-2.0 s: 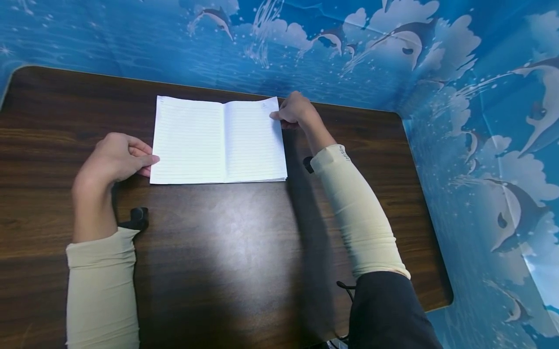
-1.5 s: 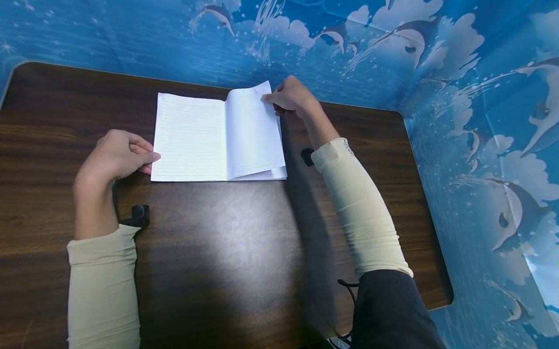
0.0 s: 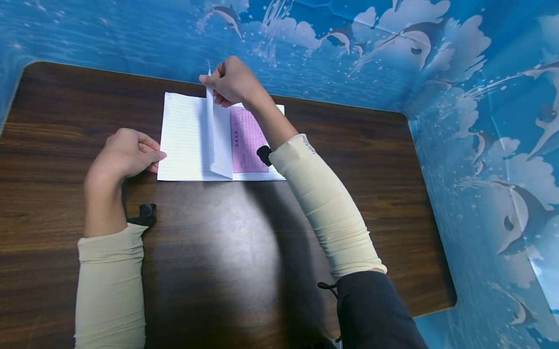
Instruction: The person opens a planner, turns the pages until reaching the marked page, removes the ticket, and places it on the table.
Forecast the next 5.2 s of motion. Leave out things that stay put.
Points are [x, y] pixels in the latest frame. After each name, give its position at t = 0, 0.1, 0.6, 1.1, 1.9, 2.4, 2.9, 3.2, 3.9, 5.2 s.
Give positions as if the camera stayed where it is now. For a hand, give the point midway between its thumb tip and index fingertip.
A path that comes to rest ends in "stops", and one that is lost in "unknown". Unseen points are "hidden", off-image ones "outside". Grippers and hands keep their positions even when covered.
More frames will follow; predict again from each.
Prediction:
pink paper ticket: [249, 141] [249, 141] [249, 141] [249, 141] [249, 141] [249, 141] [249, 141] [249, 141] [250, 141] [257, 129]
right hand: [199, 86] [195, 88] [173, 98] [164, 112] [164, 121] [168, 118] [217, 98] [246, 105] [254, 116] [263, 107]

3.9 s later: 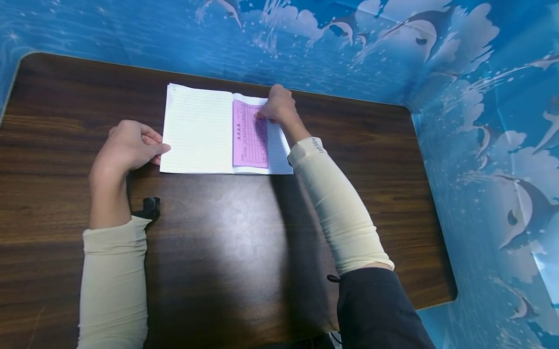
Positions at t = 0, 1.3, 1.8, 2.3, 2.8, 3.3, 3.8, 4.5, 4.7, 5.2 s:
pink paper ticket: [251, 135] [258, 122] [308, 107] [322, 136] [319, 138] [321, 139] [321, 140] [316, 139] stops
right hand: [254, 110] [263, 100] [311, 88] [325, 120] [323, 121] [326, 119] [326, 117] [292, 96] [280, 103] [278, 108]

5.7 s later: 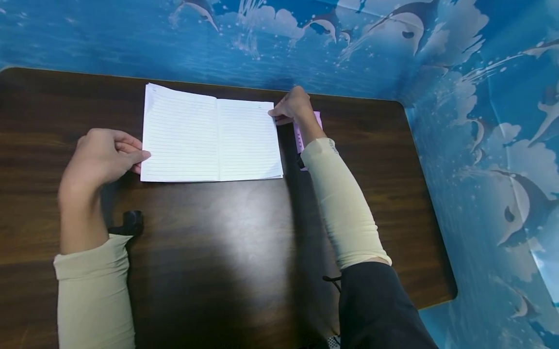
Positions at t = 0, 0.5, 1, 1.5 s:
lined notebook with green cover: [214, 137] [222, 136] [250, 135] hidden
left hand: [136, 154] [163, 134] [241, 131] unknown

